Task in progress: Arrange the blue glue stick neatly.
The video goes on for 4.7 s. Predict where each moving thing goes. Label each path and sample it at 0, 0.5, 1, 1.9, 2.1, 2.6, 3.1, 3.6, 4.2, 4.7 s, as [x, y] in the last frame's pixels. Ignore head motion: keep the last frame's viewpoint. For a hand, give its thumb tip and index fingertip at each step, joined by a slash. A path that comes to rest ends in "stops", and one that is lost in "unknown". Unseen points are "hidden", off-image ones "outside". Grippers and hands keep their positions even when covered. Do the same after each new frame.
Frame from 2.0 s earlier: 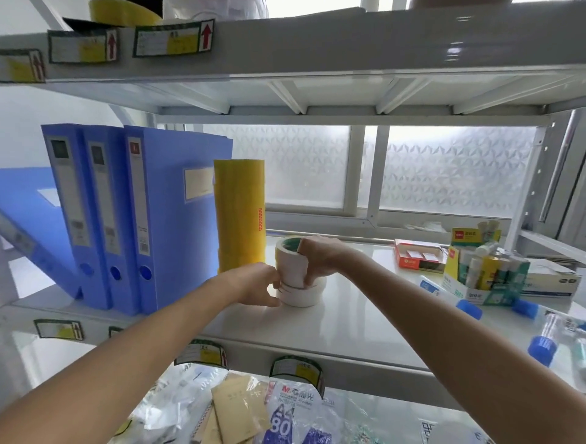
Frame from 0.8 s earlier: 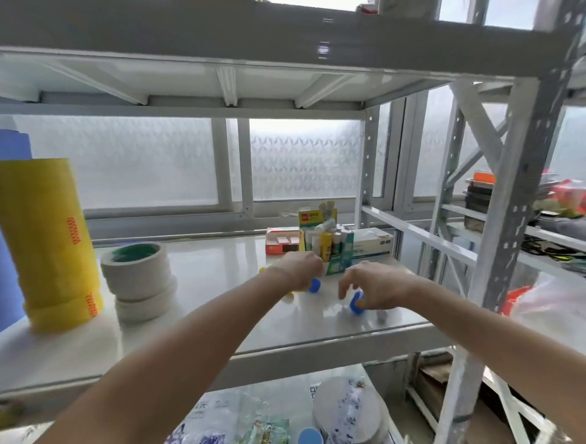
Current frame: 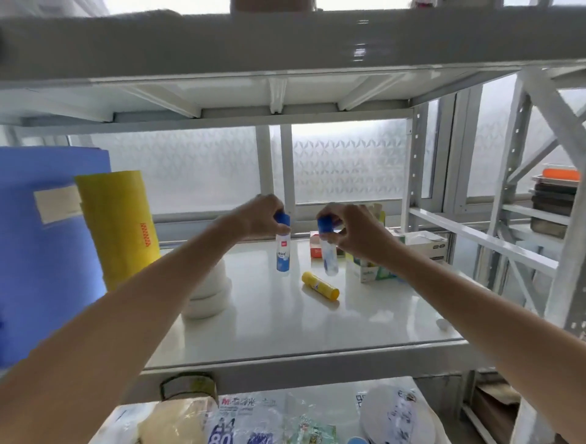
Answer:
blue-capped glue stick: [283, 245] [248, 278] [251, 280] [258, 276] stops
blue-capped glue stick: [328, 245] [263, 277] [267, 276] [272, 276] stops
blue-capped glue stick: [433, 280] [433, 280] [433, 280] [417, 278] [415, 275] [313, 267] [278, 277] [294, 274] stops
yellow glue stick: [320, 287] [320, 287] [320, 287] [320, 287] [320, 287] [320, 287] [320, 287] [320, 287] [318, 288] [342, 271]
yellow glue stick: [376, 251] [376, 251] [376, 251] [376, 251] [376, 251] [376, 251] [376, 251] [376, 251] [376, 250] [379, 238]
left hand: [288, 230]/[279, 225] [256, 253]/[250, 253] [261, 256]/[256, 248] [367, 281]/[361, 278] [363, 279]/[358, 279] [280, 229]/[267, 235] [247, 239]/[239, 240] [300, 234]/[293, 238] [336, 298]/[338, 291] [339, 253]/[336, 251]
right hand: [323, 236]/[320, 223] [261, 256]/[259, 243] [270, 268]/[270, 245] [417, 284]/[422, 276] [417, 276]/[415, 274] [313, 256]/[314, 246] [280, 265]/[280, 254] [351, 263]/[351, 254] [373, 249]/[375, 236] [372, 230]/[383, 221]

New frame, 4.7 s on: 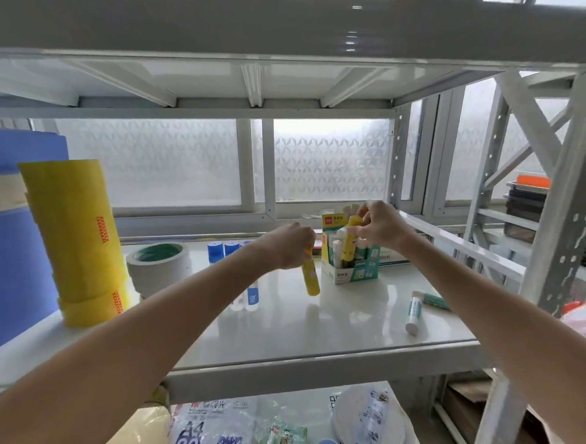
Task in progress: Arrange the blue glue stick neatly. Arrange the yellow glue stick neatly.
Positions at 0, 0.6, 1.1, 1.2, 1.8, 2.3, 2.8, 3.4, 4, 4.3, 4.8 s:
yellow glue stick: [309, 273] [282, 288] stops
yellow glue stick: [351, 239] [295, 286] stops
small white glue stick: [333, 249] [333, 249] [333, 249] [333, 249] [333, 249] [335, 243] [324, 272] [321, 292] stops
small white glue stick: [337, 255] [337, 255] [337, 255] [337, 255] [337, 255] [361, 247] [347, 256] [333, 290] stops
green glue stick: [434, 301] [434, 301] [434, 301] [434, 301] [434, 301] [434, 301] [434, 301] [434, 301] [434, 301] [434, 301] [440, 291]
left hand: [310, 254]/[307, 252] [288, 261]/[288, 259] [292, 266]/[288, 263] [293, 262]/[291, 259] [366, 290]/[354, 269] [354, 262]/[358, 263] [328, 267]/[326, 259] [327, 277]/[328, 269] [322, 271]/[323, 260] [352, 258]/[348, 249] [421, 296]/[419, 293]
right hand: [345, 231]/[357, 221] [293, 273]/[294, 260] [296, 280]/[293, 261] [298, 282]/[294, 263] [376, 277]/[361, 244] [360, 256]/[356, 241] [343, 252]/[348, 245] [332, 284]/[329, 272] [339, 287]/[338, 275] [383, 267]/[382, 261] [424, 292]/[421, 285]

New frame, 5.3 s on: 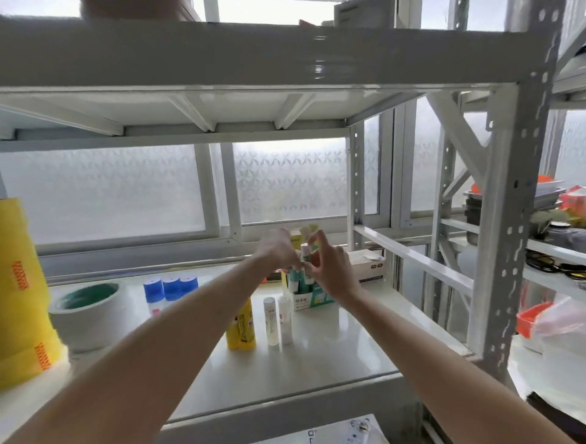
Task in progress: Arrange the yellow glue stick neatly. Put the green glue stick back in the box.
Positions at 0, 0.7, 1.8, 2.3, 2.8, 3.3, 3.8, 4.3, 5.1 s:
green and yellow glue stick box: [309, 277] [310, 277] [345, 296] [343, 296] [347, 287] [347, 287] hidden hidden hidden
left hand: [301, 269]/[293, 262] [310, 276]/[268, 231] [358, 298]/[352, 295] [333, 338]/[333, 329] outside/[54, 441] outside outside/[6, 344] [4, 355]/outside [14, 354]/outside
right hand: [300, 263]/[309, 245] [322, 280]/[339, 255] [362, 303]/[367, 292] [362, 325]/[365, 317] [200, 427]/[227, 396] outside/[13, 370] outside/[50, 314] outside/[37, 317] outside/[42, 318]

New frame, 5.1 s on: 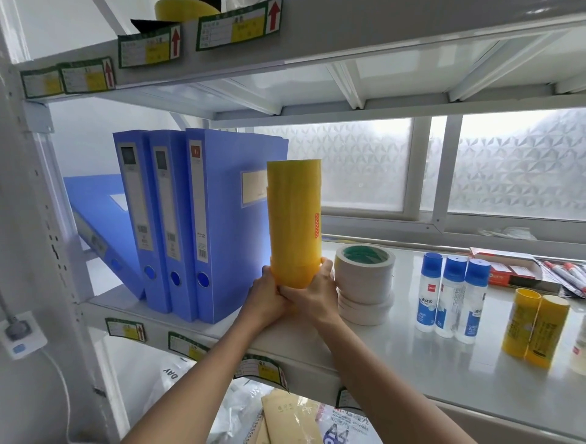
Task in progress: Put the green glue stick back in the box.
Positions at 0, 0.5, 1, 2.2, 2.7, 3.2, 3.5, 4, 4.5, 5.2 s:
left hand: [301, 284]/[281, 270] [302, 282]/[282, 265] [300, 277]/[283, 269] [294, 256]/[273, 248] [310, 203]/[279, 191] [307, 202]/[277, 192] [306, 221]/[287, 202] [329, 286]/[300, 275] [381, 309]/[346, 278] [371, 321]/[351, 288]
right hand: [277, 287]/[313, 261] [277, 286]/[313, 260] [272, 284]/[310, 260] [278, 252]/[313, 232] [276, 192]/[310, 182] [272, 185]/[308, 179] [279, 202]/[314, 199] [373, 268]/[377, 255] [360, 301]/[364, 254] [339, 297]/[378, 274]

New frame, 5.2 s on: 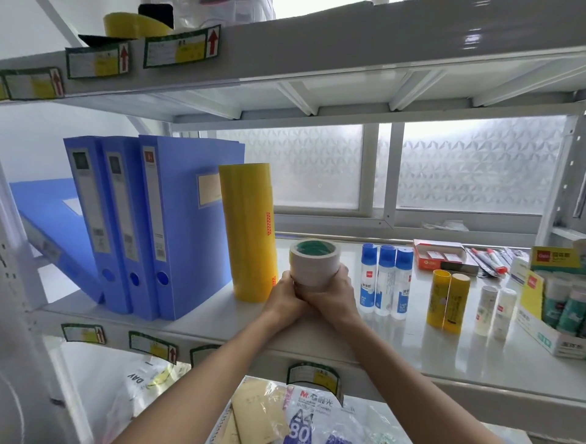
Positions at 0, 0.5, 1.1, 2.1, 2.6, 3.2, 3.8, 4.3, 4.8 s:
left hand: [320, 307]/[305, 280] [326, 309]/[304, 280] [324, 311]/[301, 280] [321, 295]/[298, 274] [323, 284]/[300, 261] [316, 277]/[299, 249] [321, 272]/[292, 240] [323, 272]/[298, 247] [327, 306]/[303, 273]
right hand: [292, 288]/[329, 265] [293, 292]/[321, 276] [296, 294]/[320, 277] [299, 288]/[323, 271] [301, 276]/[328, 258] [304, 266]/[324, 250] [311, 257]/[325, 244] [309, 256]/[332, 244] [294, 293]/[327, 272]

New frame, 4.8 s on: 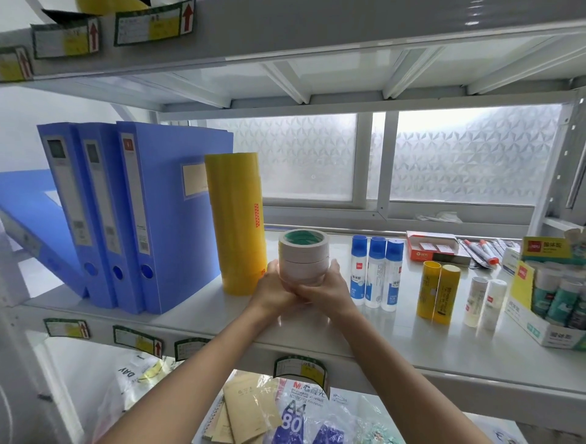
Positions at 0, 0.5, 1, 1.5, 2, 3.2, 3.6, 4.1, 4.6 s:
blue-capped glue stick: [358, 270] [358, 270] [358, 270] [358, 270] [358, 270] [342, 266] stops
blue-capped glue stick: [392, 275] [392, 275] [392, 275] [392, 275] [392, 275] [375, 269] stops
left hand: [316, 298]/[293, 265] [316, 297]/[293, 271] [316, 298]/[293, 270] [310, 296]/[286, 278] [306, 315]/[290, 298] [348, 250]/[348, 246] [345, 250]/[346, 243] [356, 249]/[352, 241] [357, 250]/[356, 239]
right hand: [282, 285]/[318, 265] [291, 277]/[314, 264] [285, 279]/[311, 263] [291, 292]/[308, 268] [351, 311]/[351, 306] [356, 249]/[347, 235] [359, 248]/[352, 236] [366, 253]/[364, 241] [367, 256]/[369, 244]

